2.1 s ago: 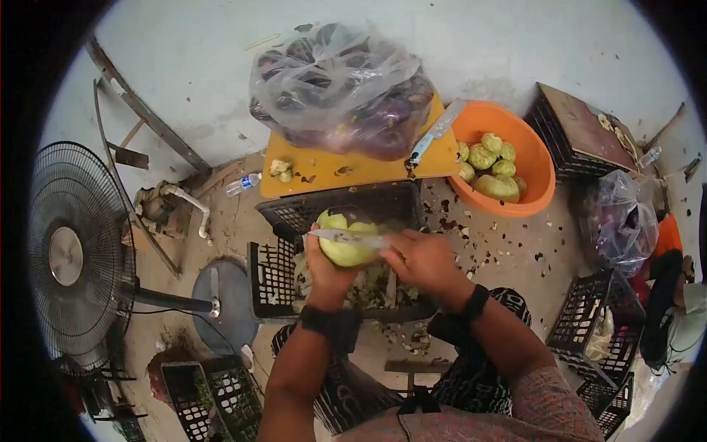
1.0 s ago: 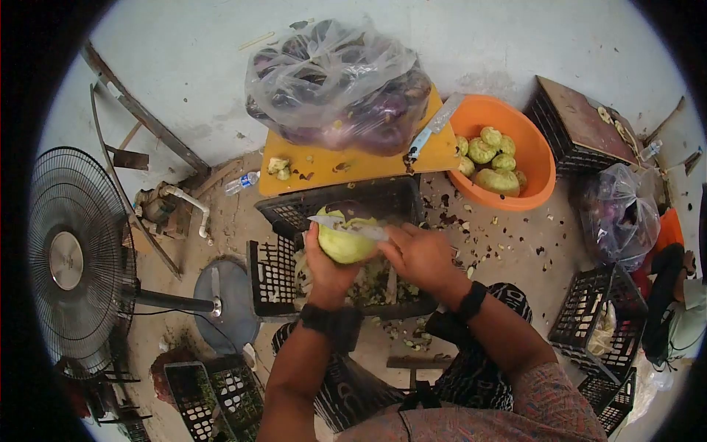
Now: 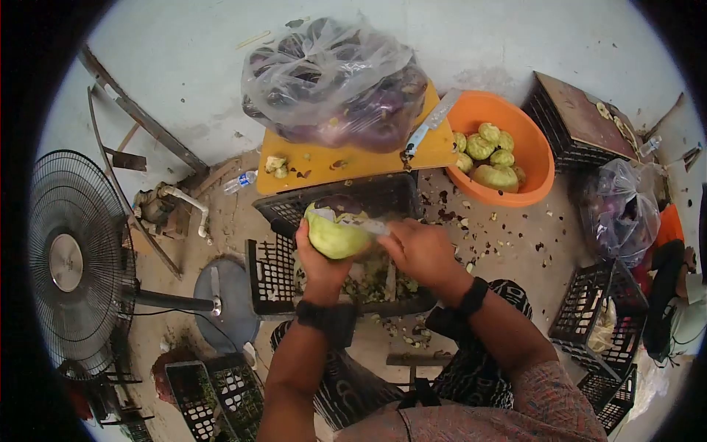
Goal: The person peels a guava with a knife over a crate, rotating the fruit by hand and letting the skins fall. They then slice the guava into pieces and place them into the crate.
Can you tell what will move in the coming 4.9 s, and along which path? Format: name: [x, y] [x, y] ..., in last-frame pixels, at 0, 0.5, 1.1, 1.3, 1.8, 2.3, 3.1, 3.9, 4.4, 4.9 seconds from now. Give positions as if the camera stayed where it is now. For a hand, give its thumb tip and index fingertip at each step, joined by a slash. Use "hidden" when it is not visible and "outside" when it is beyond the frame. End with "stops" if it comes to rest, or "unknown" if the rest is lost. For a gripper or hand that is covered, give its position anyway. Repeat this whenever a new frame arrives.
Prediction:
right hand: [381, 243]/[395, 236] [375, 240]/[386, 232] [387, 242]/[399, 236] [384, 242]/[392, 233] [393, 228]/[403, 230] [385, 246]/[392, 241] [389, 238]/[394, 225] [381, 250]/[385, 237] [386, 245]/[387, 232] [384, 245]/[388, 232]

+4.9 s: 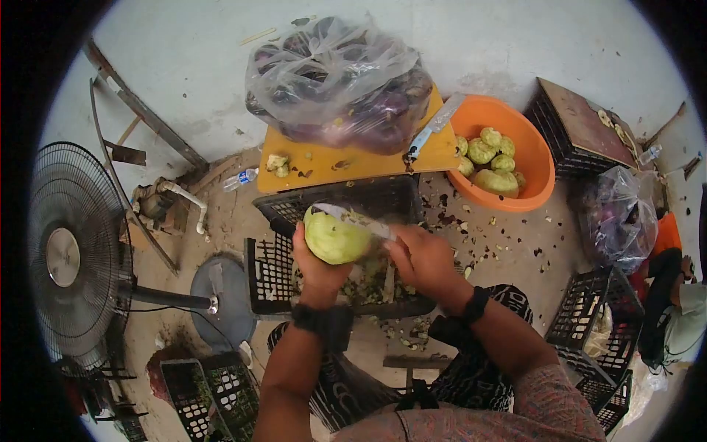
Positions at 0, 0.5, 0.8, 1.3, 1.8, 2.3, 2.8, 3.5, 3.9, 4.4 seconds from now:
partly peeled pale green eggplant: [337, 233] [325, 231] [313, 229] [343, 231] [333, 229] [335, 230] [335, 231] [340, 236] [344, 240] [335, 238]
left hand: [297, 223]/[332, 205] [286, 226]/[318, 207] [276, 225]/[305, 204] [302, 220]/[336, 205] [292, 222]/[324, 203] [296, 223]/[328, 205] [294, 222]/[329, 204] [300, 224]/[333, 206] [304, 226]/[336, 208] [295, 226]/[331, 208]
right hand: [388, 248]/[392, 235] [391, 251]/[398, 241] [394, 254]/[394, 240] [401, 231]/[382, 262] [389, 250]/[390, 245] [388, 256]/[387, 238] [385, 258]/[387, 239] [382, 253]/[382, 234] [381, 252]/[385, 233] [387, 256]/[391, 241]

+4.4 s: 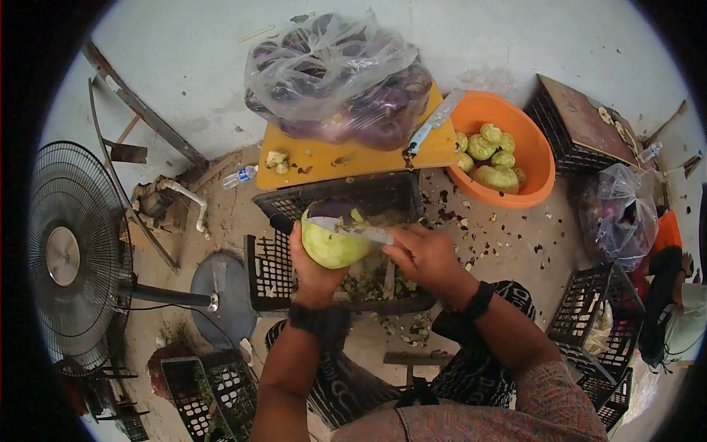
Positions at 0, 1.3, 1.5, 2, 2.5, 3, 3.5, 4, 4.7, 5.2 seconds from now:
partly peeled pale green eggplant: [335, 234] [333, 233] [332, 233] [334, 235] [336, 238] [329, 237] [342, 244] [347, 245] [335, 243] [332, 248]
pointed steel paring knife: [360, 231] [356, 237] [358, 235] [355, 238] [353, 233] [361, 233] [354, 227] [356, 224] [357, 224] [350, 219]
left hand: [294, 222]/[330, 204] [290, 224]/[329, 206] [291, 223]/[329, 207] [292, 223]/[334, 207] [295, 226]/[335, 210] [290, 225]/[329, 208] [300, 228]/[337, 215] [306, 228]/[344, 214] [293, 229]/[332, 215] [293, 234]/[328, 218]
right hand: [387, 251]/[391, 237] [384, 256]/[385, 237] [386, 253]/[387, 234] [383, 257]/[387, 240] [384, 253]/[383, 231] [386, 254]/[392, 237] [384, 248]/[386, 229] [384, 245]/[391, 233] [385, 246]/[390, 231] [376, 240]/[382, 230]

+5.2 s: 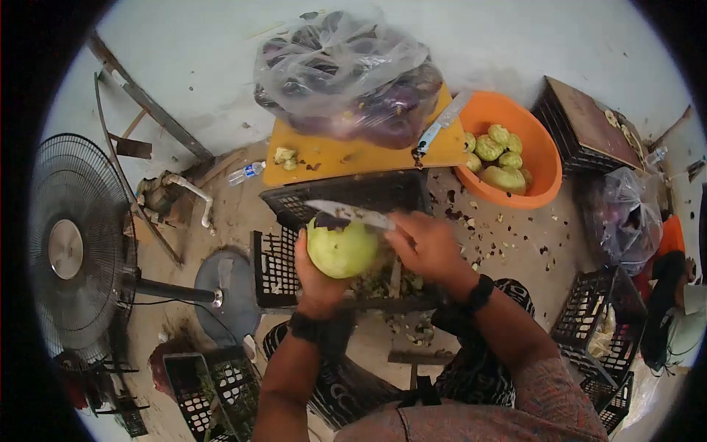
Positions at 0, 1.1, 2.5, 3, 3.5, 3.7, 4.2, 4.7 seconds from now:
partly peeled pale green eggplant: [342, 244] [349, 245] [352, 240] [355, 245] [352, 232] [354, 234] [359, 236] [354, 234]
pointed steel paring knife: [361, 215] [355, 241] [361, 232] [365, 229] [372, 232] [369, 229] [367, 222] [369, 222]
left hand: [302, 230]/[338, 215] [310, 230]/[344, 219] [319, 230]/[341, 216] [321, 233]/[346, 222] [322, 225]/[346, 211] [324, 226]/[347, 211] [332, 226]/[354, 215] unknown
right hand: [387, 238]/[393, 227] [384, 255]/[383, 237] [389, 249]/[391, 235] [387, 249]/[398, 242] [393, 253]/[403, 245] [393, 252]/[404, 241] [387, 244]/[400, 235] [389, 243]/[402, 238]

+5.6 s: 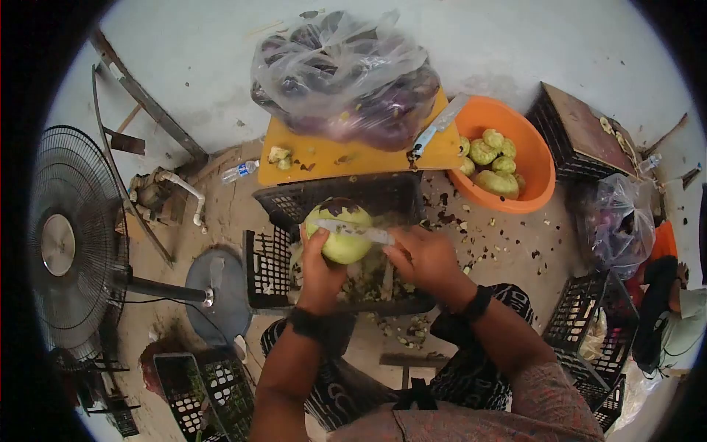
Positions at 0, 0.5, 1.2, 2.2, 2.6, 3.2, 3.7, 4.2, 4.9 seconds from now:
partly peeled pale green eggplant: [339, 231] [351, 236] [344, 235] [348, 236] stops
left hand: [316, 228]/[329, 211] [337, 233]/[329, 212] [330, 234]/[326, 213] [335, 235]/[324, 210] [340, 237]/[328, 211] [348, 239]/[332, 210] stops

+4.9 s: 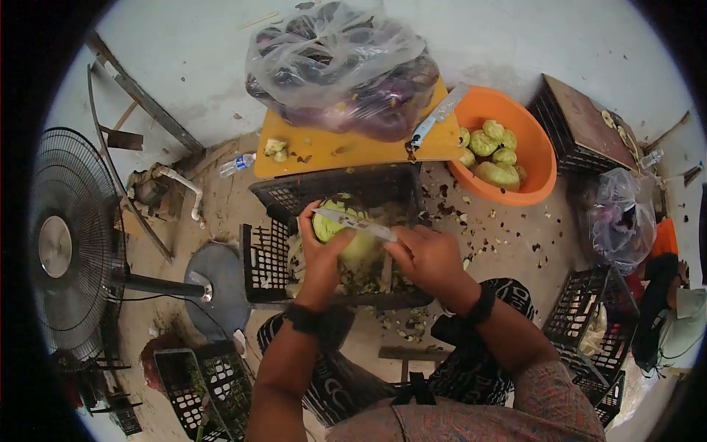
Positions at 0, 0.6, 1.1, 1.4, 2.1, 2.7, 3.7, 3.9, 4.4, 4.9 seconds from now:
pointed steel paring knife: [363, 225] [358, 218] [365, 220] [361, 213] [354, 225] [356, 225] [355, 228] [355, 225] [359, 221] [355, 210]
left hand: [349, 230]/[324, 203] [357, 233]/[328, 209] [352, 230]/[324, 205] [359, 236]/[327, 208] [329, 227]/[319, 202] [342, 230]/[324, 204] [337, 232]/[322, 204] [340, 232]/[323, 207] [337, 229]/[318, 207] [353, 234]/[329, 209]
right hand: [389, 248]/[395, 238] [384, 243]/[391, 235] [388, 245]/[400, 242] [381, 238]/[394, 236] [383, 244]/[384, 228] [385, 247]/[389, 231] [384, 248]/[386, 233] [383, 247]/[386, 231] [384, 245]/[391, 233] [380, 234]/[388, 228]

